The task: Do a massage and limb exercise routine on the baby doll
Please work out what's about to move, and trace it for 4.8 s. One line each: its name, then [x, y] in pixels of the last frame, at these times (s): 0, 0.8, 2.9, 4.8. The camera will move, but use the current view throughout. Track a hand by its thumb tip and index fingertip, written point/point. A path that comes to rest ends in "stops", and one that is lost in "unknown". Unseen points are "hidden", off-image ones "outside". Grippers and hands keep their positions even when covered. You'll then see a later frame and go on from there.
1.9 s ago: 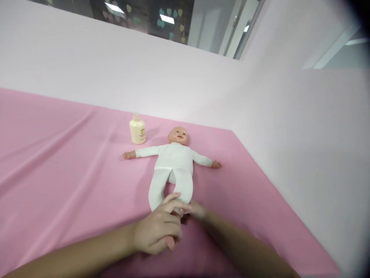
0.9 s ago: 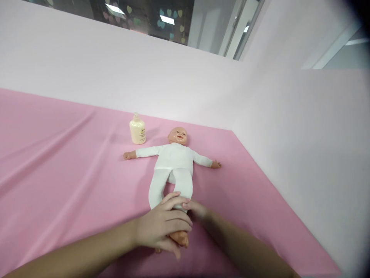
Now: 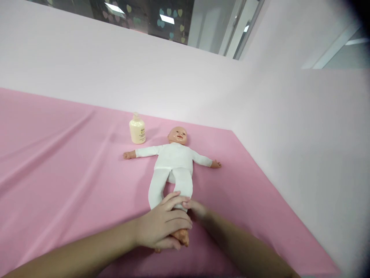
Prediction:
left hand: [184, 251]/[191, 228] [182, 229]/[191, 225] [180, 231]/[186, 217] [177, 215]/[187, 213]
right hand: [182, 204]/[176, 208] [182, 203]/[172, 205] [182, 206]/[173, 213] [179, 206]/[167, 198]

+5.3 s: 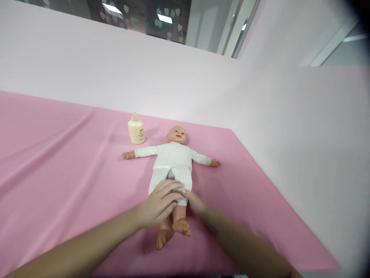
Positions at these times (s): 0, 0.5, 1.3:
left hand: [174, 202]/[184, 199] [161, 186]/[169, 173] [166, 139]/[166, 134]
right hand: [180, 190]/[172, 186] [190, 180]/[181, 176] unknown

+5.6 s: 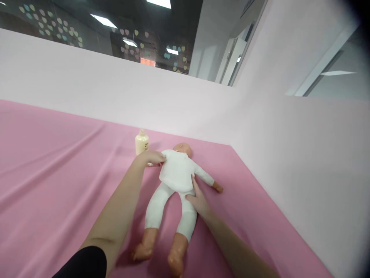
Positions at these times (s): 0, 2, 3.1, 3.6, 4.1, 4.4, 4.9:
baby doll in white outfit: [176, 179] [174, 187] stops
right hand: [185, 195]/[191, 174] [173, 176]/[168, 167] [174, 177]/[174, 165] [185, 169]/[191, 163] [196, 168]/[199, 166] [181, 169]/[181, 160] [179, 170]/[176, 162]

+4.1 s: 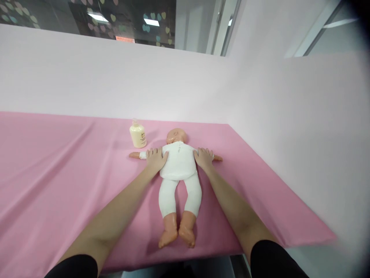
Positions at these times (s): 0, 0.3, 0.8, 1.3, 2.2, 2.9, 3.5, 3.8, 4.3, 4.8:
left hand: [166, 153]/[161, 148] [175, 159]/[171, 150] [184, 168]/[185, 158] [179, 159]/[178, 150] [174, 155]/[173, 147] [175, 156]/[174, 147] [181, 165]/[184, 158] [181, 164]/[186, 157] [174, 160]/[176, 150] [168, 156]/[169, 147]
right hand: [195, 151]/[198, 148] [181, 154]/[179, 145] [179, 155]/[174, 148] [179, 159]/[182, 149] [173, 168]/[168, 167] [177, 161]/[182, 170] [175, 161]/[168, 157] [176, 157]/[170, 152] [177, 160]/[182, 151] [173, 165]/[172, 173]

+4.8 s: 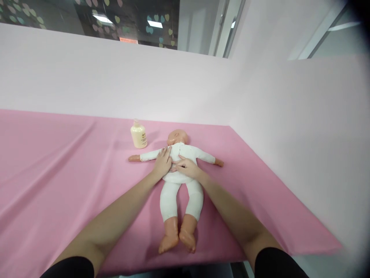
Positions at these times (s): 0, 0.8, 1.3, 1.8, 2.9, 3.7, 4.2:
left hand: [169, 157]/[171, 147] [182, 166]/[188, 163] [179, 160]/[182, 152] [175, 157]/[177, 150] stops
right hand: [174, 166]/[173, 174] [179, 157]/[173, 152] [181, 158]/[184, 149] [173, 170]/[169, 170] [177, 162]/[179, 169] [176, 159]/[177, 148] [178, 161]/[176, 168]

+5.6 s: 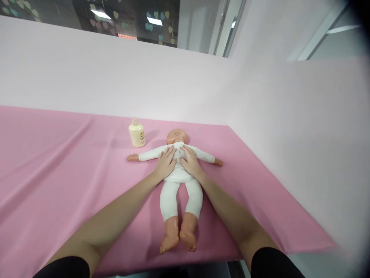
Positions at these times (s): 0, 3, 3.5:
left hand: [175, 158]/[176, 149] [184, 171]/[182, 173] [177, 171]/[180, 170]

